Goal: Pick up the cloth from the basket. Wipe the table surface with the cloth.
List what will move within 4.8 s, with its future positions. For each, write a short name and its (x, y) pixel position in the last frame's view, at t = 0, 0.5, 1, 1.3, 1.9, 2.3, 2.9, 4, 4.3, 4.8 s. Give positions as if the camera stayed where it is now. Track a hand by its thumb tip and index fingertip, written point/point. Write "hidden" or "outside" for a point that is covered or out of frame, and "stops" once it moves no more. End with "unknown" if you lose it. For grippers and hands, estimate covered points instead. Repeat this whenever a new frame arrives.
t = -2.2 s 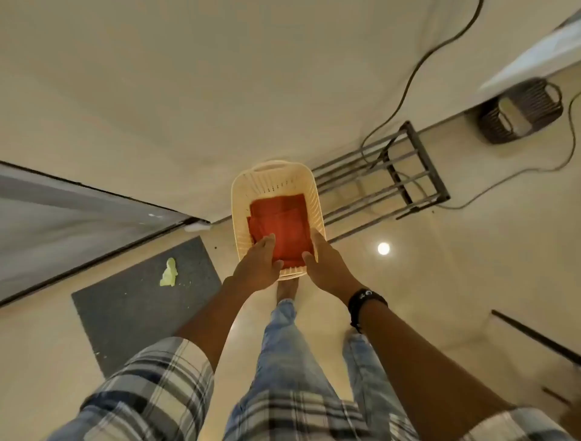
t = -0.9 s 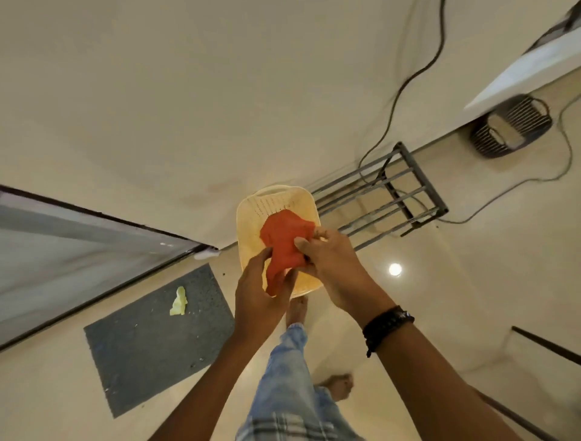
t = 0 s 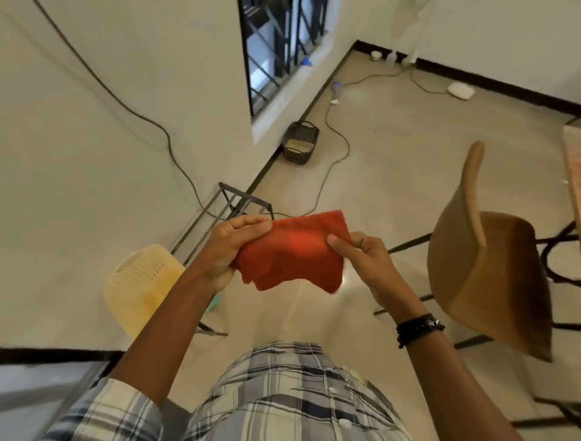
red cloth: (295, 252) (362, 252) (405, 311) (450, 373) outside outside outside outside outside outside
left hand: (270, 226)/(273, 223) (336, 221)/(336, 226) (401, 277)/(408, 264) (452, 331)/(470, 292) outside outside outside outside outside outside
right hand: (330, 234)/(334, 253) (411, 235)/(397, 227) (429, 347)/(483, 339) (443, 402)/(478, 386) outside outside outside outside outside outside

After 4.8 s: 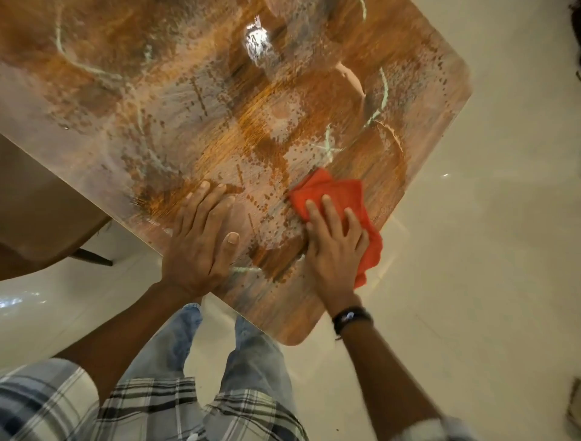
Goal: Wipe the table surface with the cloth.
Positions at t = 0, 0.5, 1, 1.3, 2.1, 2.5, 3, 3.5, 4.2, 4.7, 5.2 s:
red cloth: (338, 221) (354, 216) (265, 300) (331, 206) (324, 207) (263, 288) (244, 265) (302, 183) (233, 239) (312, 250) (346, 225)
left hand: (234, 226)/(228, 196) (233, 227)/(228, 197) (229, 228)/(228, 197) (229, 230)/(229, 197) (215, 223)/(221, 195) (210, 223)/(215, 194) (205, 220)/(214, 192) (189, 206)/(190, 176) (193, 209)/(193, 175) (210, 218)/(205, 183) (222, 216)/(207, 185)
right hand: (307, 229)/(314, 203) (333, 217)/(341, 196) (257, 327)/(241, 292) (309, 205)/(315, 184) (309, 205)/(309, 184) (251, 313)/(239, 277) (221, 282)/(211, 250) (284, 177)/(282, 160) (213, 256)/(204, 232) (293, 253)/(295, 229) (330, 218)/(333, 201)

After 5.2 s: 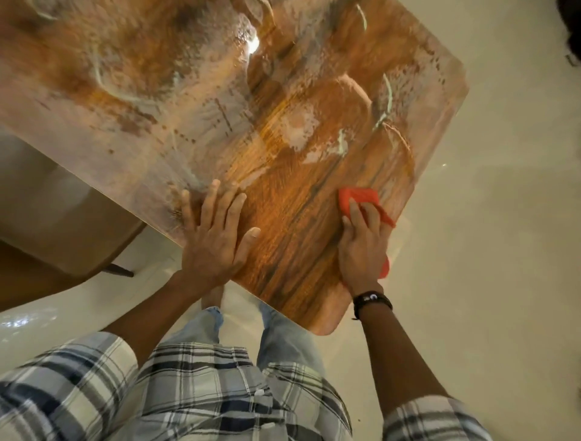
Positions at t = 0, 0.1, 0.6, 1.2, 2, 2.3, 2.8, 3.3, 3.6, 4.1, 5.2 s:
red cloth: (365, 224) (339, 212) (422, 130) (337, 178) (326, 179) (392, 97) (335, 133) (244, 232) (317, 119) (228, 211) (263, 261)
left hand: (255, 224)/(237, 197) (259, 222)/(239, 194) (295, 179)/(269, 159) (298, 178)/(268, 159) (299, 178)/(269, 158) (297, 177)/(270, 158) (222, 201)/(199, 185) (146, 217)/(126, 212) (144, 217)/(134, 205) (134, 229)/(132, 211) (196, 242)/(167, 222)
right hand: (350, 219)/(351, 202) (325, 214)/(321, 193) (410, 129)/(405, 118) (332, 197)/(314, 175) (324, 198)/(304, 177) (380, 85)/(375, 75) (328, 143)/(314, 125) (235, 261)/(212, 242) (310, 124)/(300, 111) (223, 238)/(199, 216) (254, 283)/(233, 260)

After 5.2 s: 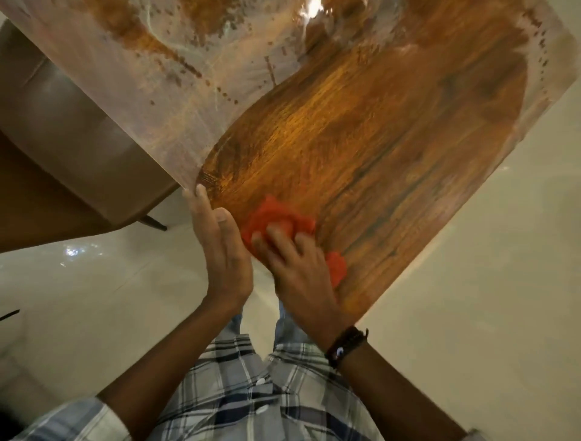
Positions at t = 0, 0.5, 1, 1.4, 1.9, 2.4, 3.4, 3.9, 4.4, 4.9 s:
red cloth: (290, 240) (342, 273) (478, 158) (531, 114) (501, 91) (566, 35) outside outside (482, 11) (448, 84)
left hand: (223, 209)/(198, 183) (322, 219)/(304, 187) (385, 129)/(371, 103) (427, 52)/(403, 27) (424, 66)/(400, 39) (421, 65)/(398, 42) (421, 61)/(397, 27) (421, 54)/(390, 17) (424, 51)/(393, 20) (423, 52)/(399, 23)
right hand: (277, 261)/(259, 234) (316, 297)/(306, 266) (458, 159)/(455, 140) (515, 125)/(509, 110) (485, 99)/(479, 80) (557, 11)/(557, 2) outside outside (471, 25)/(461, 2) (440, 107)/(423, 82)

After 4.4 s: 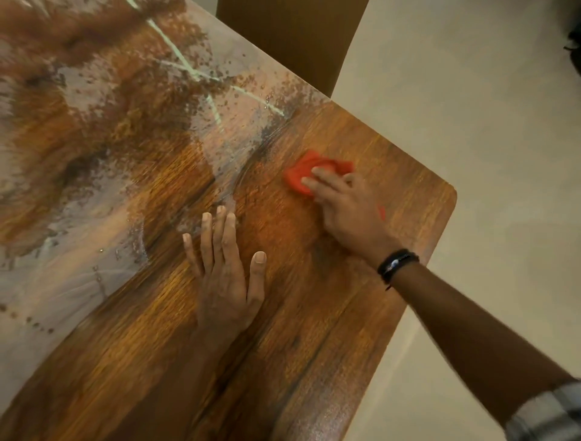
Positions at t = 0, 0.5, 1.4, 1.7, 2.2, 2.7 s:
red cloth: (327, 182) (310, 256) (440, 215) (323, 321) (306, 352) (311, 402)
left hand: (258, 248)/(230, 213) (257, 249)/(238, 213) (263, 254)/(251, 223) (267, 275)/(262, 245) outside/(137, 391) outside/(130, 405)
right hand: (321, 194)/(305, 176) (307, 282)/(283, 258) (426, 202)/(424, 185) (302, 345)/(292, 310) (281, 363)/(279, 330) (289, 405)/(290, 369)

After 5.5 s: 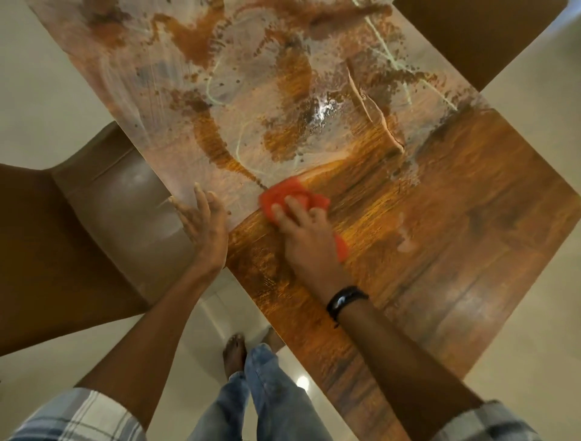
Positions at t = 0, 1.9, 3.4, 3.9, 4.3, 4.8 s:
red cloth: (300, 213) (413, 149) hidden (355, 129) (327, 128) (287, 127)
left hand: (210, 193)/(195, 185) (211, 206)/(183, 198) unknown
right hand: (289, 229)/(277, 205) (405, 138)/(407, 125) unknown

